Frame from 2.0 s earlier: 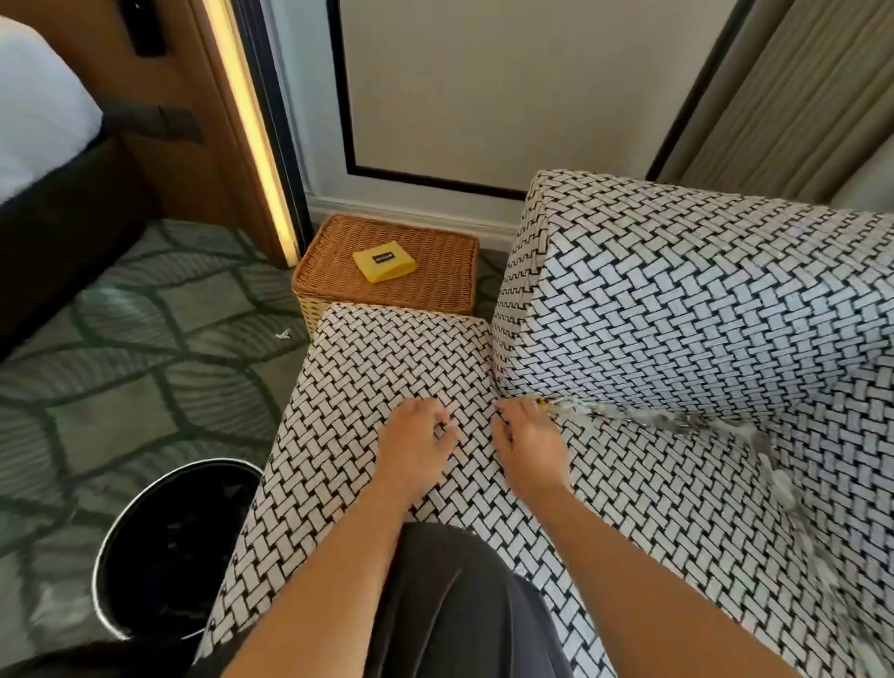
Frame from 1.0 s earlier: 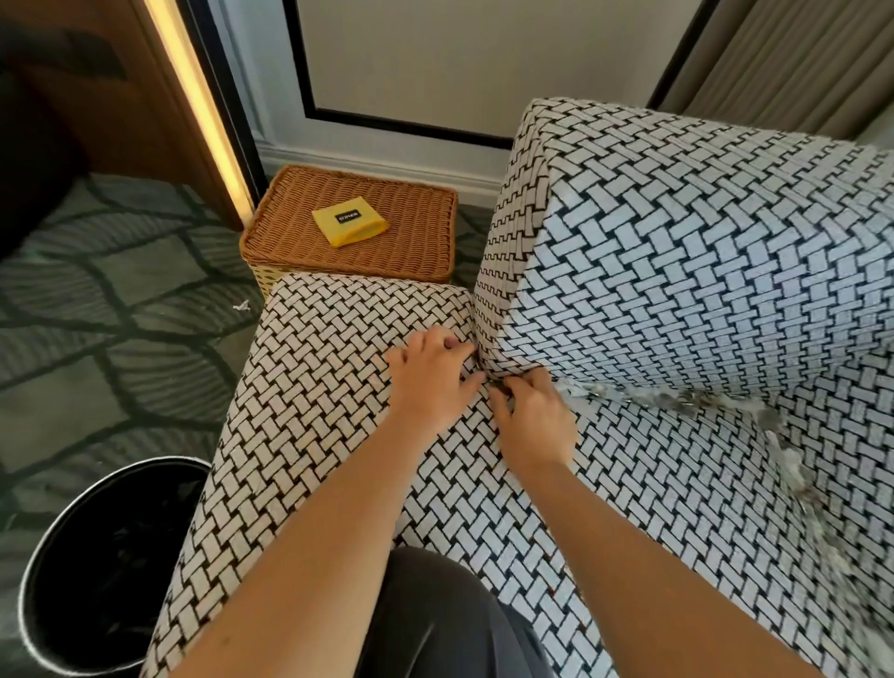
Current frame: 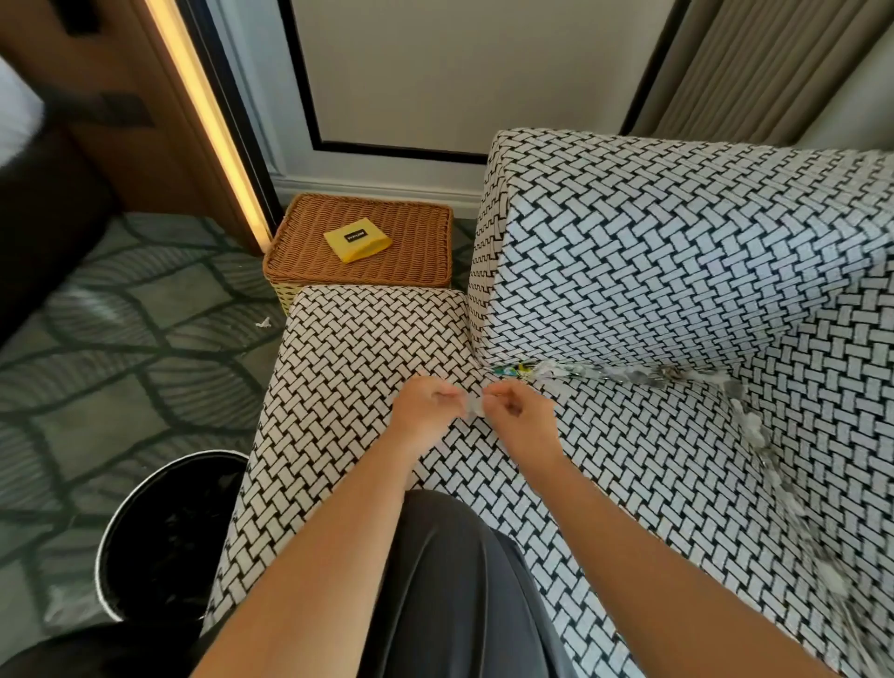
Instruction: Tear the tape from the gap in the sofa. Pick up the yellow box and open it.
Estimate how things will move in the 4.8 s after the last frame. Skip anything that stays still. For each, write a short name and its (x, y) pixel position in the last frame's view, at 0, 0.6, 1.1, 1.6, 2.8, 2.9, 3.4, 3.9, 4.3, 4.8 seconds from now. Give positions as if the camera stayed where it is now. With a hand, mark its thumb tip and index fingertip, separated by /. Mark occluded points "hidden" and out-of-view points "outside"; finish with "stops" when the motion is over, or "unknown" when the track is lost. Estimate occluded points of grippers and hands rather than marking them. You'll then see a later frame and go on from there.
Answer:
yellow zip pouch: (358, 239) (358, 239) (358, 239) (358, 239) (354, 242) (343, 221) (312, 220) (388, 280) (559, 410) (631, 489)
silver coin: (475, 405) (393, 361) (349, 275) (347, 272) (381, 267) (379, 265) (364, 243) (394, 259) hidden hidden
left hand: (467, 400)/(469, 404) (388, 341)/(394, 370) (300, 287)/(306, 288) (304, 265)/(313, 276) (357, 244)/(326, 217) (352, 225)/(326, 207) (296, 201)/(307, 215) (383, 237)/(379, 274) (560, 377)/(535, 387) (619, 457)/(663, 484)
right hand: (487, 398)/(478, 395) (401, 346)/(390, 348) (357, 263)/(347, 264) (353, 268)/(341, 270) (387, 264)/(379, 258) (386, 262)/(377, 256) (370, 236)/(364, 231) (400, 251)/(397, 247) (578, 395)/(576, 393) (656, 474)/(637, 479)

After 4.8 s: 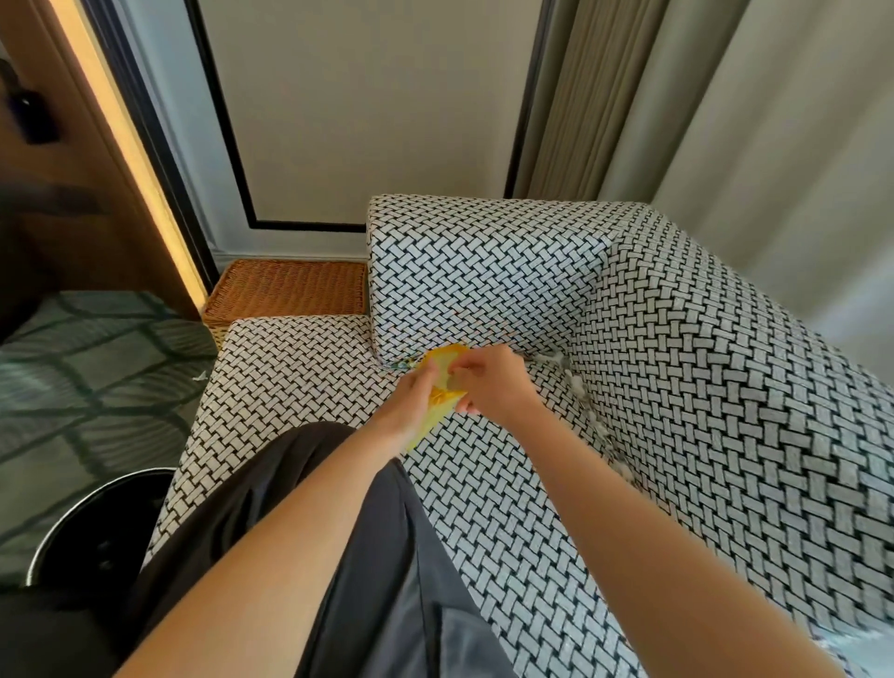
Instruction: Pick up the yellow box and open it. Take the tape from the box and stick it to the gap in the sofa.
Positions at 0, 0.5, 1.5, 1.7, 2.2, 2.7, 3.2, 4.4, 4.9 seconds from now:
yellow zip pouch: (440, 383) (418, 353) (372, 359) (372, 361) (373, 355) (350, 363) (349, 363) (398, 372) (425, 366)
left hand: (432, 365)/(462, 381) (411, 335)/(402, 352) (356, 344)/(353, 357) (358, 342)/(355, 358) (368, 328)/(360, 352) (355, 353)/(310, 377) (352, 353)/(312, 374) (389, 358)/(370, 380) (415, 355)/(400, 368)
right hand: (459, 377)/(450, 383) (486, 357)/(475, 353) (452, 357)/(460, 357) (462, 355)/(465, 359) (404, 343)/(396, 355) (414, 356)/(414, 345) (415, 362)/(423, 364) (439, 354)/(425, 352) (478, 365)/(489, 352)

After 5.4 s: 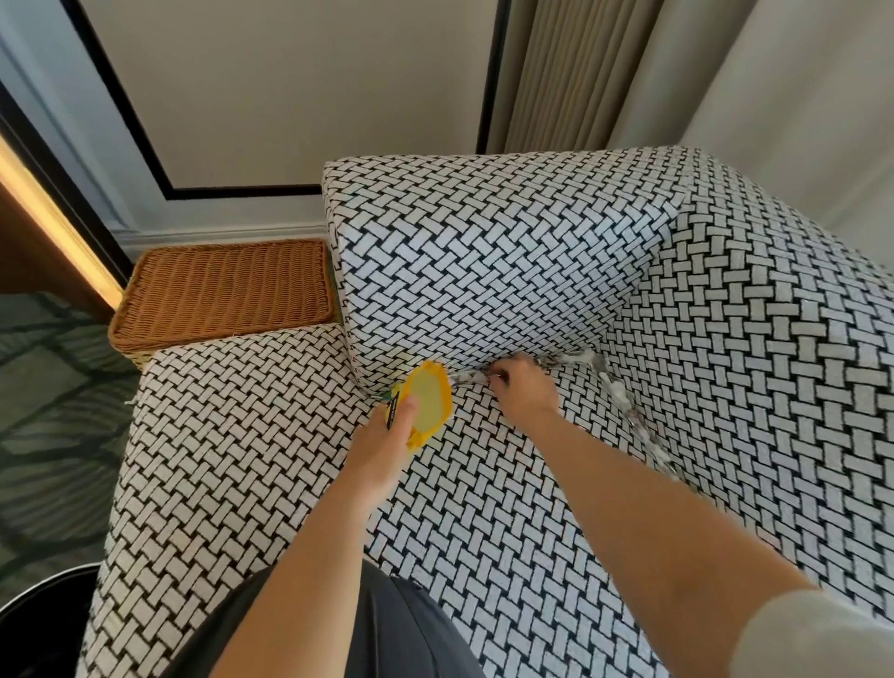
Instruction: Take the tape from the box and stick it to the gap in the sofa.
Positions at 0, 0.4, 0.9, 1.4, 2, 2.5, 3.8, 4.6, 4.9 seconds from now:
yellow zip pouch: (423, 403) (422, 416) (422, 419) (410, 411) (410, 411) (416, 419) (395, 408) stops
silver coin: hidden (498, 417) (449, 401) hidden hidden hidden hidden hidden hidden
left hand: (415, 387)/(402, 405) (410, 395)/(394, 412) (407, 399)/(392, 410) (399, 392)/(383, 409) (402, 393)/(383, 411) (401, 399)/(390, 414) (377, 390)/(365, 410) stops
right hand: (493, 372)/(494, 368) (501, 416)/(498, 418) (463, 398)/(445, 394) (481, 374)/(487, 367) (478, 380)/(486, 386) (443, 390)/(439, 403) (467, 381)/(469, 375) (503, 378)/(496, 370) (486, 373)/(488, 368)

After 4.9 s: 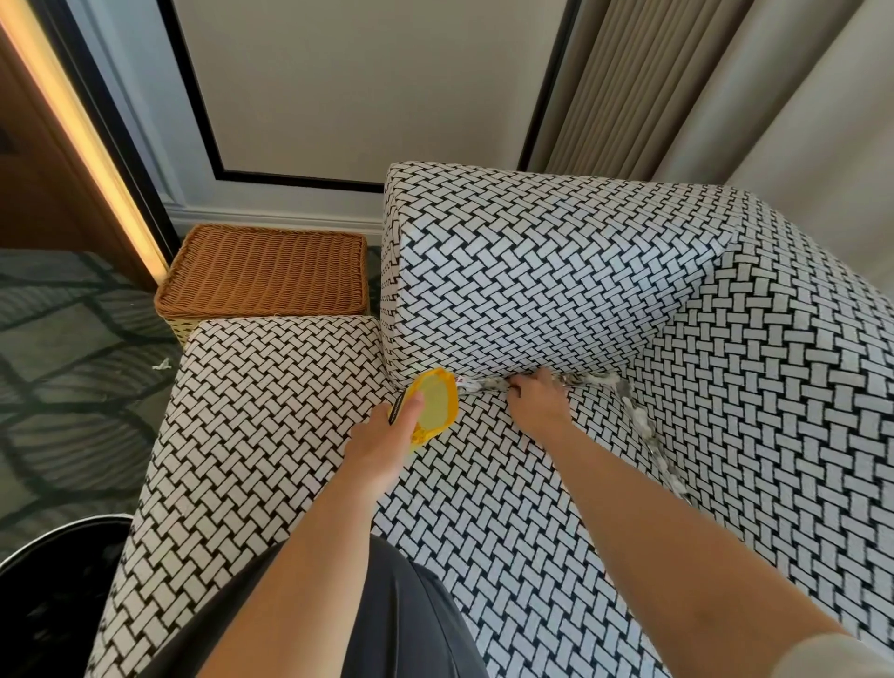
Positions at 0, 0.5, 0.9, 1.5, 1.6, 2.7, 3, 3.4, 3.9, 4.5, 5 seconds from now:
yellow zip pouch: (429, 405) (439, 412) (453, 415) (463, 413) (460, 412) (459, 415) (464, 423) (468, 419) (446, 418) (419, 399) (435, 404)
silver coin: hidden (523, 399) (488, 394) hidden hidden hidden hidden hidden hidden hidden hidden
silver coin: hidden hidden hidden hidden hidden hidden (537, 418) (465, 424) hidden hidden hidden
left hand: (417, 388)/(394, 407) (427, 392)/(406, 413) (439, 396)/(423, 419) (443, 392)/(443, 413) (441, 391)/(440, 406) (445, 392)/(436, 409) (451, 399)/(442, 418) (454, 396)/(456, 406) (434, 399)/(425, 420) (402, 383)/(389, 410) (418, 386)/(410, 405)
right hand: (512, 383)/(513, 378) (524, 400)/(524, 404) (486, 390)/(487, 389) (551, 422)/(564, 405) (547, 406)/(567, 390) (558, 398)/(562, 394) (536, 413)/(535, 436) (486, 408)/(473, 425) (468, 402)/(453, 412) (489, 403)/(493, 381) (494, 395)/(486, 381)

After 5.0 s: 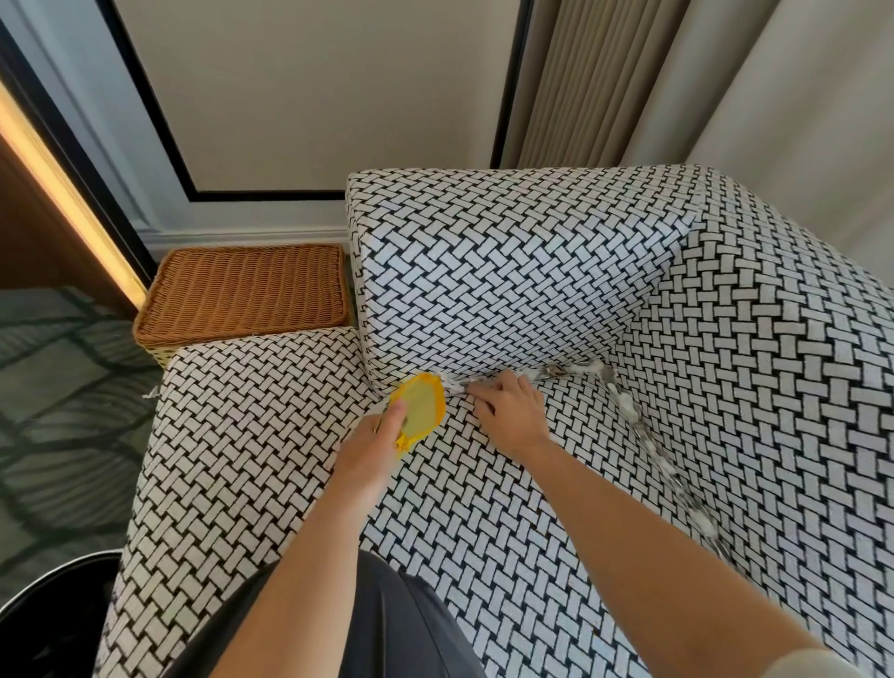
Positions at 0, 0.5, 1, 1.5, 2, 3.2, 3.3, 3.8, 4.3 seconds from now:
yellow zip pouch: (416, 410) (445, 416) (446, 414) (446, 416) (454, 430) (486, 432) stops
silver coin: hidden hidden hidden (546, 375) (513, 421) hidden hidden hidden hidden
left hand: (396, 395)/(393, 413) (428, 400)/(429, 415) (427, 399)/(430, 414) (427, 401)/(431, 418) (443, 408)/(431, 423) (478, 417)/(472, 421) (481, 409)/(470, 416) (488, 413)/(482, 422) (482, 414)/(475, 415)
right hand: (476, 394)/(468, 381) (541, 380)/(563, 371) (540, 373)/(566, 379) (545, 369)/(547, 380) (516, 421)/(520, 436) (578, 364)/(599, 365) (577, 364)/(597, 368) (571, 365)/(592, 368) (575, 364)/(588, 367)

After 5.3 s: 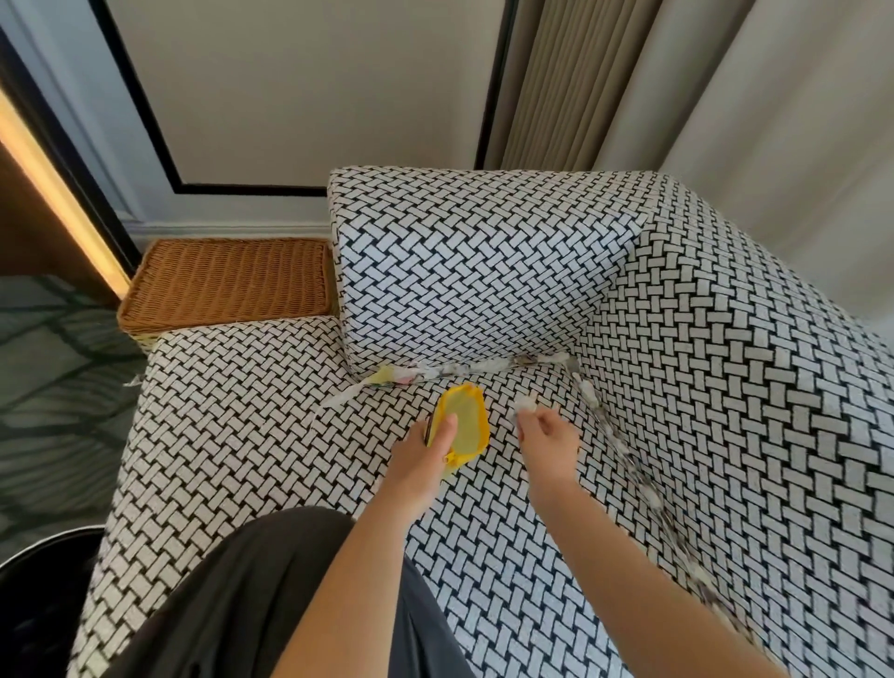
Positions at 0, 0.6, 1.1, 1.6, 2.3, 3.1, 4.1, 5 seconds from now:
yellow zip pouch: (460, 425) (458, 429) (466, 413) (471, 415) (481, 423) (486, 434) stops
left hand: (456, 400)/(444, 426) (445, 412)/(445, 429) (457, 394)/(460, 407) (459, 401)/(466, 406) (483, 409)/(485, 422) (481, 420)/(486, 428) (488, 420)/(482, 425) (481, 417)/(483, 422)
right hand: (520, 406)/(515, 425) (552, 417)/(537, 407) (549, 378)/(566, 363) (565, 364)/(572, 373) (539, 386)/(533, 402) (588, 433)/(595, 426) (570, 411)/(559, 422) (590, 403)/(607, 391)

